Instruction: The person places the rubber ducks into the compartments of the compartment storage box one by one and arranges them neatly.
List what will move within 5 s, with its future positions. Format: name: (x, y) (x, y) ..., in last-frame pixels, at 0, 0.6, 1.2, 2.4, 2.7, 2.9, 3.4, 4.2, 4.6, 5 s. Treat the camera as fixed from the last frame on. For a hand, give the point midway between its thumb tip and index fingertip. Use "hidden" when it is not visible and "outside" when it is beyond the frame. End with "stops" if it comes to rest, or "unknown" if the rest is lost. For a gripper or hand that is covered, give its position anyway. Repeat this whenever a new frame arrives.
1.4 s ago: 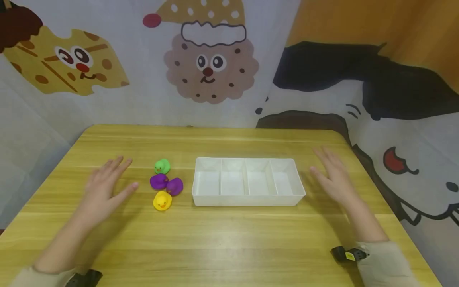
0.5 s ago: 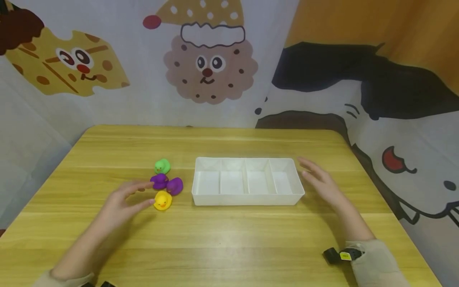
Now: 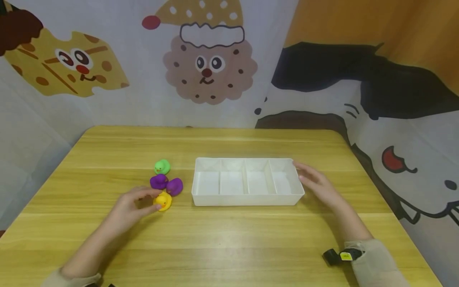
yellow rubber duck: (164, 201) (164, 202) (168, 200) (199, 185) (212, 184) (220, 182) (240, 179) (267, 173) (277, 171) (282, 171)
left hand: (162, 201) (162, 203) (165, 200) (198, 186) (213, 183) (222, 181) (243, 177) (271, 170) (281, 167) (286, 169)

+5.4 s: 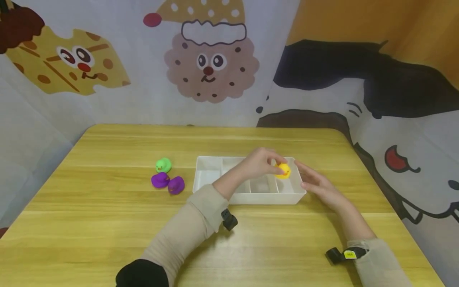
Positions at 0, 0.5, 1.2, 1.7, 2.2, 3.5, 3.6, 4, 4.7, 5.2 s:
yellow rubber duck: (283, 171) (283, 177) (284, 181) stops
left hand: (288, 169) (287, 175) (289, 177) (288, 179) (289, 177) (269, 176) (265, 177) (244, 176) (205, 180) (180, 182)

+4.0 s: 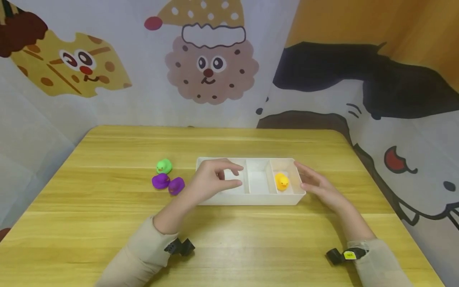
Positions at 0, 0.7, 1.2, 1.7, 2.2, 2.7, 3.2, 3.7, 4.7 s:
purple rubber duck: (176, 187) (176, 187) (176, 187) (176, 187) (177, 185) (177, 186) (177, 186) (177, 184) (193, 173)
left hand: (244, 177) (205, 180) (180, 183) (173, 187) (174, 186) (176, 187) (176, 187) (176, 185) (193, 175)

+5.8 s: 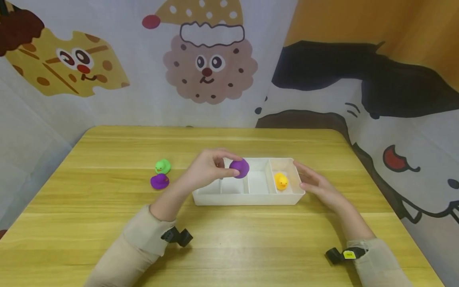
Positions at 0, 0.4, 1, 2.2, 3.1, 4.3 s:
purple rubber duck: (240, 168) (249, 168) (257, 168) (257, 177) (257, 181) (257, 182)
left hand: (242, 167) (253, 167) (262, 167) (262, 177) (263, 179) (263, 175)

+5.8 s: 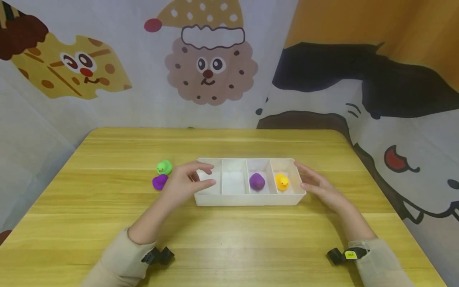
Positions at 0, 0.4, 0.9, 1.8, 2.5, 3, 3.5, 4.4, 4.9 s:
purple rubber duck: (160, 183) (160, 183) (160, 183) (162, 183) (162, 182) (162, 182) (163, 181) (177, 177) (194, 172)
left hand: (216, 176) (195, 177) (172, 178) (160, 177) (163, 180) (163, 181) (162, 179) (176, 175) (193, 171)

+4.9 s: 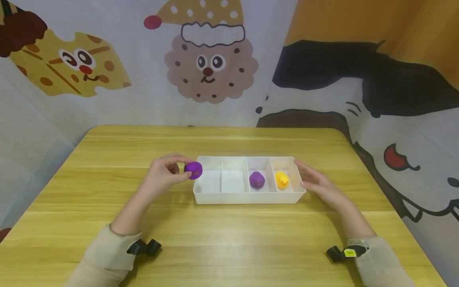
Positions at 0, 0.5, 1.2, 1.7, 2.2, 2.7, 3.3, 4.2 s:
purple rubber duck: (194, 170) (211, 168) (227, 170) (231, 173) (233, 176) (233, 180) stops
left hand: (193, 169) (212, 167) (228, 169) (233, 172) (234, 176) stops

